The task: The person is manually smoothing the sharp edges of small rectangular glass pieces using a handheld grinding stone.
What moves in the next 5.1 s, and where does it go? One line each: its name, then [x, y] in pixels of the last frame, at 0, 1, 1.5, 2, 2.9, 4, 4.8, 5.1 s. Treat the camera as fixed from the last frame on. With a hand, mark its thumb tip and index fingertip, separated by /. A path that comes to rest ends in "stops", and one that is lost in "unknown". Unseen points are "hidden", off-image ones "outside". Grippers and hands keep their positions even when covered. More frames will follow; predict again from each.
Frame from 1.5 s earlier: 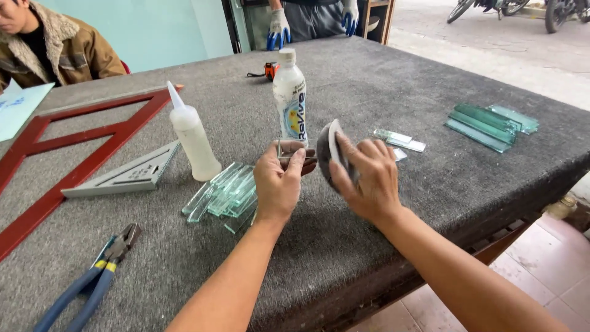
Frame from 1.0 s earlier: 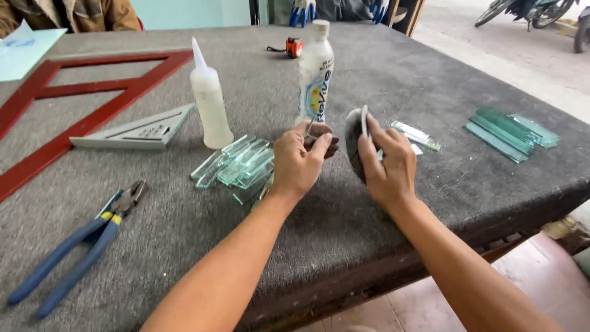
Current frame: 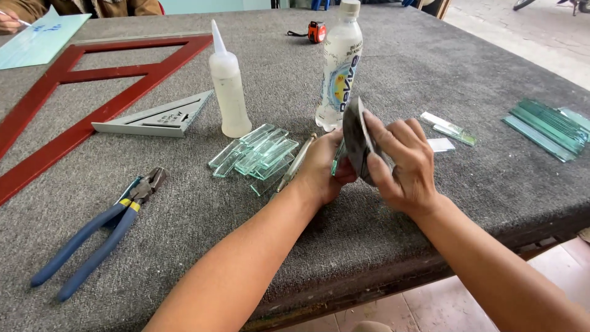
gray half-round grinding stone: [358, 140] [368, 133] [385, 131] [348, 163] [381, 136] [377, 123] [395, 131] [394, 127]
small rectangular glass piece: [338, 157] [332, 159] [320, 138] [308, 124] [317, 134] [343, 143] [343, 147] [347, 159]
left hand: [346, 131]/[357, 123] [348, 143]/[341, 155] [326, 112]/[314, 110] [315, 109]/[310, 111] [315, 108]/[309, 113] [356, 134]/[352, 140] [359, 145]/[349, 144] [363, 146]/[360, 129]
right hand: [370, 166]/[360, 122] [370, 152]/[370, 115] [386, 150]/[394, 110] [353, 175]/[351, 140] [381, 163]/[388, 114] [362, 171]/[378, 126] [397, 154]/[413, 106] [394, 143]/[414, 103]

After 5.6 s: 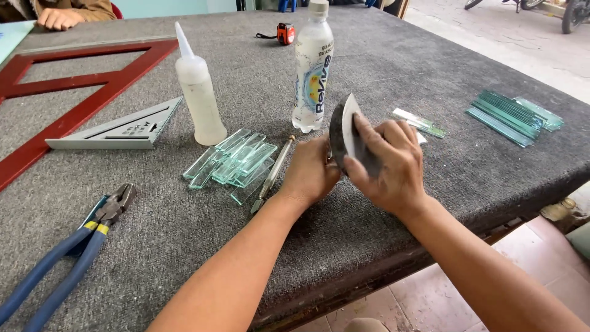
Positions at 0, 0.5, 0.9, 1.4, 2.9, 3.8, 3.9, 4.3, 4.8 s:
gray half-round grinding stone: [347, 135] [373, 111] [358, 137] [347, 141] [336, 139] [364, 128] [361, 128] [359, 120] [349, 130]
small rectangular glass piece: [329, 157] [334, 139] [321, 131] hidden [309, 169] [296, 128] [295, 123] [299, 130] [297, 128]
left hand: [348, 153]/[352, 148] [347, 152]/[350, 145] [306, 129]/[320, 127] [309, 138]/[322, 138] [332, 133]/[323, 152] [297, 100]/[299, 111] [286, 98]/[289, 110] [284, 105]/[286, 116] [294, 105]/[292, 117]
right hand: [353, 146]/[365, 111] [370, 131]/[386, 94] [368, 156]/[365, 115] [358, 154]/[354, 120] [347, 163]/[342, 122] [374, 145]/[375, 101] [366, 149]/[371, 103] [353, 148]/[367, 106] [343, 158]/[354, 117]

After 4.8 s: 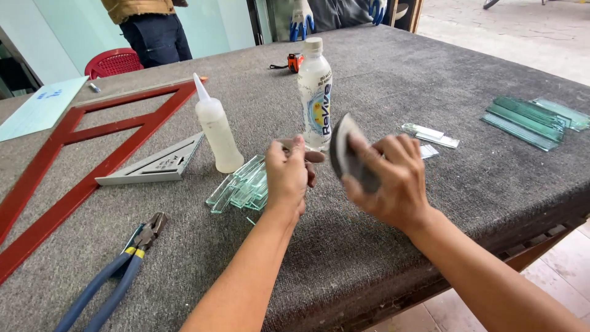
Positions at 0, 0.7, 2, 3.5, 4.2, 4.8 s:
gray half-round grinding stone: [348, 153] [344, 169] [345, 169] [382, 141] [373, 141] [391, 137]
small rectangular glass piece: [302, 155] [309, 153] [317, 170] [328, 178] [331, 182] [320, 155]
left hand: [297, 135]/[297, 145] [288, 131]/[302, 141] [316, 139]/[325, 153] [321, 146]/[329, 161] [331, 146]/[346, 156] [334, 154]/[327, 149]
right hand: [346, 180]/[353, 141] [352, 197]/[346, 150] [355, 197]/[349, 155] [391, 147]/[391, 116] [379, 157]/[379, 119] [403, 141]/[404, 110]

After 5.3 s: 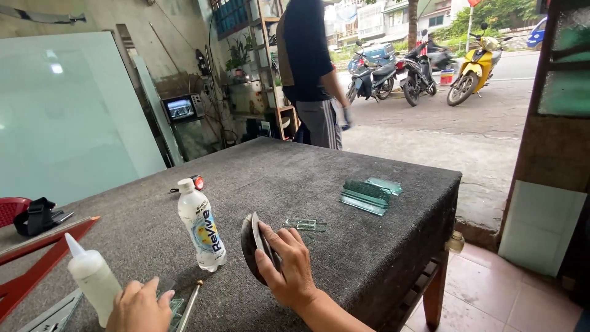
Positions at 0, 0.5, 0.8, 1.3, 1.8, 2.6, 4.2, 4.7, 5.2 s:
gray half-round grinding stone: [254, 247] [261, 246] [274, 246] [461, 313] outside outside hidden hidden outside
small rectangular glass piece: [298, 248] [298, 248] [298, 248] [298, 248] [298, 248] [298, 248] [298, 248] [298, 248] [273, 257]
Revive plastic bottle: [201, 227] [201, 227] [201, 227] [201, 226] [306, 266] outside [215, 227] stops
left hand: [171, 294]/[158, 279] [178, 293]/[159, 282] [202, 254]/[160, 240] [218, 227]/[194, 227] [320, 295]/[288, 248] outside [295, 252]/[282, 245] [290, 260]/[281, 253] [274, 256]/[269, 266]
right hand: [260, 251]/[260, 222] [269, 246]/[266, 219] [280, 240]/[274, 223] [471, 304]/[436, 276] outside outside unknown

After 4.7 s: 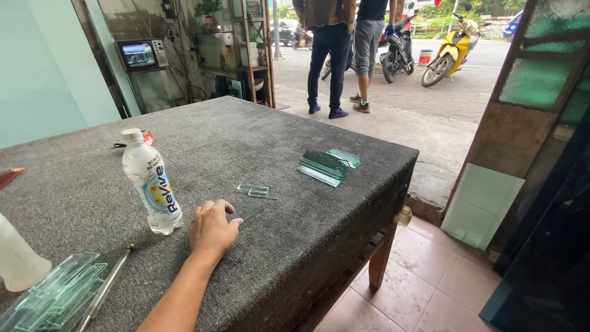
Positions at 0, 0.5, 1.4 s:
gray half-round grinding stone: hidden [407, 316] [190, 212]
small rectangular glass piece: [245, 213] [217, 215] [168, 222]
left hand: [240, 221]/[232, 214] [219, 215]/[212, 224] [179, 221]/[177, 228]

